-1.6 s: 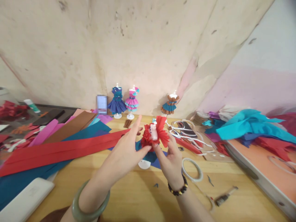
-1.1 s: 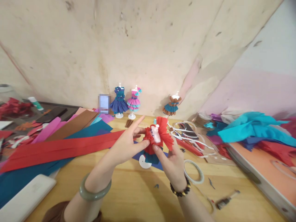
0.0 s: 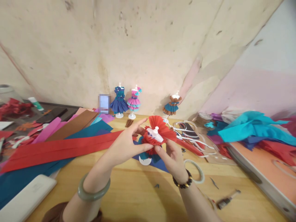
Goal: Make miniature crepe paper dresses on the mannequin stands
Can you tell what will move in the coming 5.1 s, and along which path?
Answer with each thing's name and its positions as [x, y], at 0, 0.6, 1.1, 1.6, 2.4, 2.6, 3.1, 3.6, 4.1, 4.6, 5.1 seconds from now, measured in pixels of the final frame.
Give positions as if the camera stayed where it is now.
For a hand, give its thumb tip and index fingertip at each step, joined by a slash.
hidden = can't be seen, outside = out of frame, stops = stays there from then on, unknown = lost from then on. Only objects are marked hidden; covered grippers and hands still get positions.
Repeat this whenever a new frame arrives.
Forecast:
left hand: [150, 145]/[147, 118] [151, 145]/[146, 116] [151, 143]/[145, 116] [151, 144]/[146, 120] [152, 144]/[148, 116] [149, 137]/[145, 115] [145, 127]/[145, 124] [142, 126]/[143, 121] [137, 125]/[138, 120] [142, 126]/[141, 119] [140, 126]/[137, 118]
right hand: [155, 147]/[154, 137] [156, 146]/[153, 139] [152, 149]/[153, 138] [155, 145]/[154, 140] [155, 144]/[158, 129] [153, 144]/[157, 130] [152, 142]/[157, 128] [155, 136]/[157, 128] [156, 136]/[157, 127] [157, 137]/[160, 127] [166, 132]/[165, 128]

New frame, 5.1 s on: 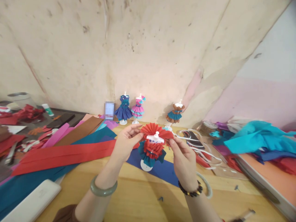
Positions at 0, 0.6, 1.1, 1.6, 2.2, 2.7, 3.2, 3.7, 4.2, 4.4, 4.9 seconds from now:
mannequin stand with red and teal paper dress: [153, 149] [155, 150] [156, 151] [156, 151] [156, 152] [154, 149] [154, 145] [155, 146] [155, 144] [155, 144] [154, 139]
left hand: [145, 134]/[142, 126] [146, 137]/[144, 126] [146, 139]/[146, 128] [146, 139]/[146, 129] [148, 144]/[149, 134] [154, 147]/[150, 133] [153, 141]/[150, 133] [154, 142]/[151, 133] [156, 149]/[152, 132] [157, 148]/[152, 136] [156, 142]/[153, 130]
right hand: [171, 141]/[169, 137] [172, 146]/[172, 147] [171, 146]/[169, 147] [173, 136]/[171, 127] [165, 130]/[162, 129] [172, 136]/[169, 126] [168, 135]/[164, 133] [164, 124]/[161, 117] [185, 140]/[182, 134] [191, 156]/[188, 153] unknown

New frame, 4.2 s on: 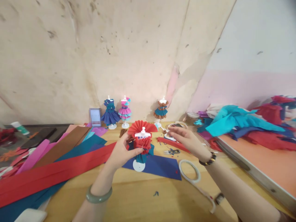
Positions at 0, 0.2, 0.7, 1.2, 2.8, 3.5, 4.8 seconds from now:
mannequin stand with red and teal paper dress: [142, 145] [143, 144] [141, 140] [143, 141] [134, 138] [131, 136] [133, 141]
left hand: [143, 149]/[139, 133] [144, 148]/[140, 137] [143, 142]/[140, 131] [143, 146]/[142, 134] [134, 135]/[134, 131] [129, 132]/[130, 128] [111, 122]/[121, 124]
right hand: [170, 134]/[167, 130] [179, 148]/[176, 146] unknown

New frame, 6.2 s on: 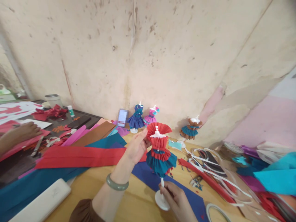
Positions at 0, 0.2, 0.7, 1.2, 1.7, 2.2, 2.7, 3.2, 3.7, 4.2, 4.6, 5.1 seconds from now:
mannequin stand with red and teal paper dress: [160, 155] [159, 154] [151, 157] [149, 164] [159, 157] [161, 157] [162, 157] [164, 158] [165, 154] [171, 132] [163, 132] [174, 141]
left hand: [147, 129]/[151, 133] [150, 132]/[152, 133] [146, 131]/[145, 126] [147, 138]/[143, 137] [143, 130]/[146, 129] [149, 137]/[148, 131] [151, 139]/[151, 132] [149, 136]/[151, 131] [152, 147]/[160, 133] [172, 158]/[170, 160] [164, 153]/[161, 157] [169, 160]/[168, 163]
right hand: [161, 187]/[160, 194] [160, 189]/[158, 193] [161, 193]/[158, 196] [164, 195]/[162, 198] [165, 195]/[164, 202] [166, 195]/[163, 199] [165, 195]/[162, 197] [166, 194]/[162, 194] [163, 187]/[161, 190] [164, 159]/[160, 161] [170, 155]/[169, 154] [192, 124]/[191, 119]

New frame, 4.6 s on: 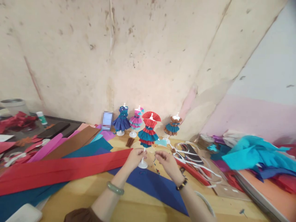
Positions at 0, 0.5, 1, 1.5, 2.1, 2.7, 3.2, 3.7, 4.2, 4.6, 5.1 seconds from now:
mannequin stand with red and teal paper dress: [148, 132] [159, 140] [159, 140] [151, 138] [154, 140] [147, 133] [153, 133] [159, 136] [167, 122] [154, 122] [155, 122]
left hand: [150, 153]/[148, 157] [155, 159]/[155, 162] [155, 158]/[155, 161] [150, 154]/[151, 155] [150, 155]/[151, 156] [148, 151]/[149, 151] [150, 153]/[153, 155] [150, 157]/[153, 148] [150, 161]/[153, 155] [150, 166]/[155, 165] [151, 166]/[155, 164]
right hand: [156, 154]/[155, 154] [172, 123]/[172, 118] [171, 124]/[168, 124] [170, 130]/[167, 130] [166, 131]/[163, 130] [164, 152]/[161, 150] [148, 151]/[147, 153] [149, 151]/[150, 152] [157, 131]/[157, 132] [150, 132]/[151, 130] unknown

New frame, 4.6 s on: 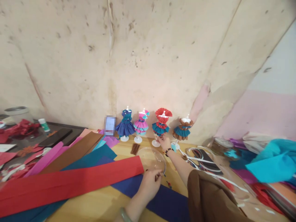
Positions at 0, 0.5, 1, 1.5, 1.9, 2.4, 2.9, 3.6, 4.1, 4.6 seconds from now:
left hand: [160, 178]/[165, 177] [160, 178]/[165, 175] [160, 177]/[165, 175] [160, 176]/[165, 175] [160, 175]/[164, 173] [156, 166]/[159, 162] [150, 174]/[148, 167] outside/[175, 191] [166, 198]/[166, 191] [163, 197]/[166, 193]

